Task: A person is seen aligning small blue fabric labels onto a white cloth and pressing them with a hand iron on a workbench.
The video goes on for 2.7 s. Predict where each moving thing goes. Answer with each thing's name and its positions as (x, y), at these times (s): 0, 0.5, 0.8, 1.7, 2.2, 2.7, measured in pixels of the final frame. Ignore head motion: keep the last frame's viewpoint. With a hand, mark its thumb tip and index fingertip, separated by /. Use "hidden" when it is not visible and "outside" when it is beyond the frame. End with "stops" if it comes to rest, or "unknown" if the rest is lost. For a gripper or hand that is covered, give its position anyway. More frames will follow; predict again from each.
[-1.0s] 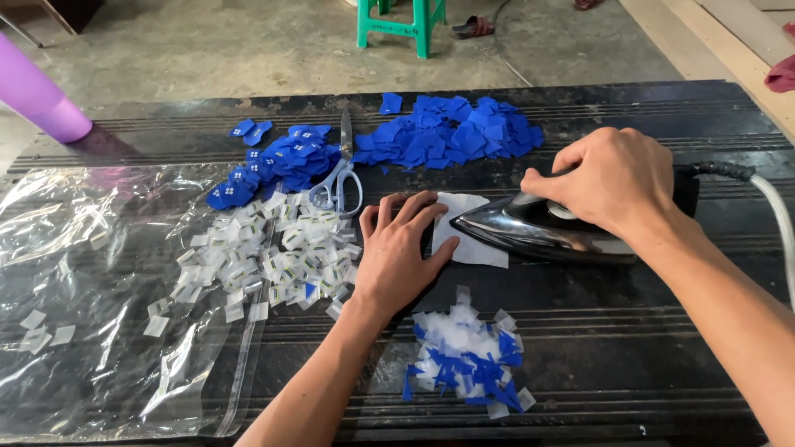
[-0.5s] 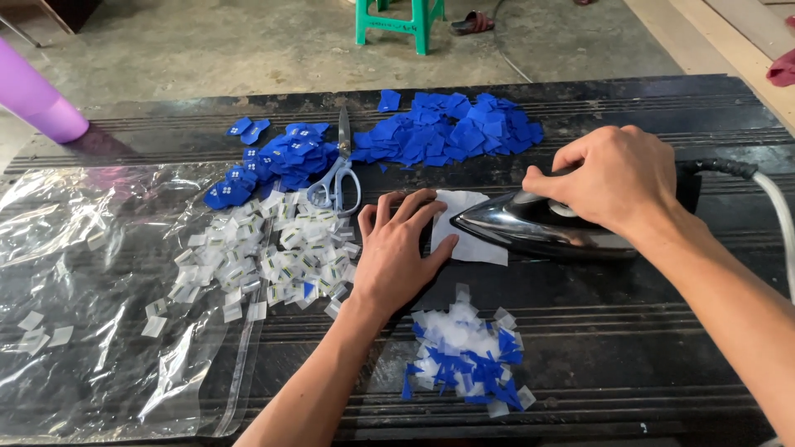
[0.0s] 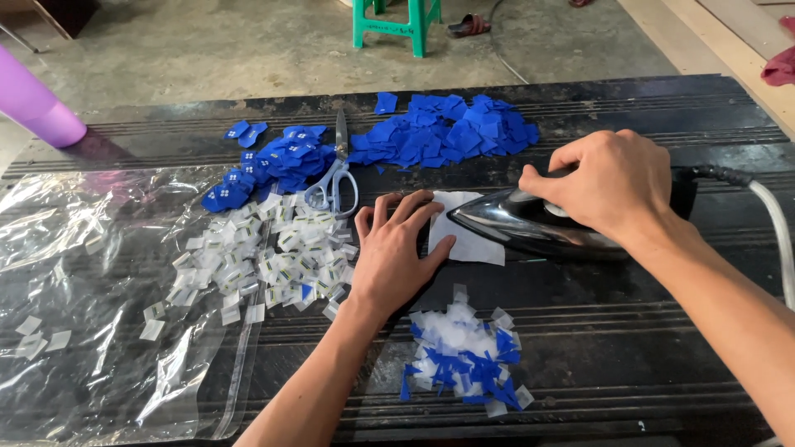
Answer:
black and chrome clothes iron: (568, 225) (581, 206) (583, 123) (585, 112) stops
small white cloth: (467, 230) (467, 230) (467, 230) (467, 230) (468, 210) (462, 194)
left hand: (453, 239)/(441, 209) (453, 240)/(441, 210) (452, 238)/(441, 210) (455, 235)/(442, 204) (446, 239)/(451, 230) (434, 210)/(439, 216)
right hand: (524, 168)/(552, 180) (542, 140)/(568, 157) (645, 60)/(636, 114) (673, 137)/(664, 146) (530, 189)/(537, 198) (471, 228)/(463, 216)

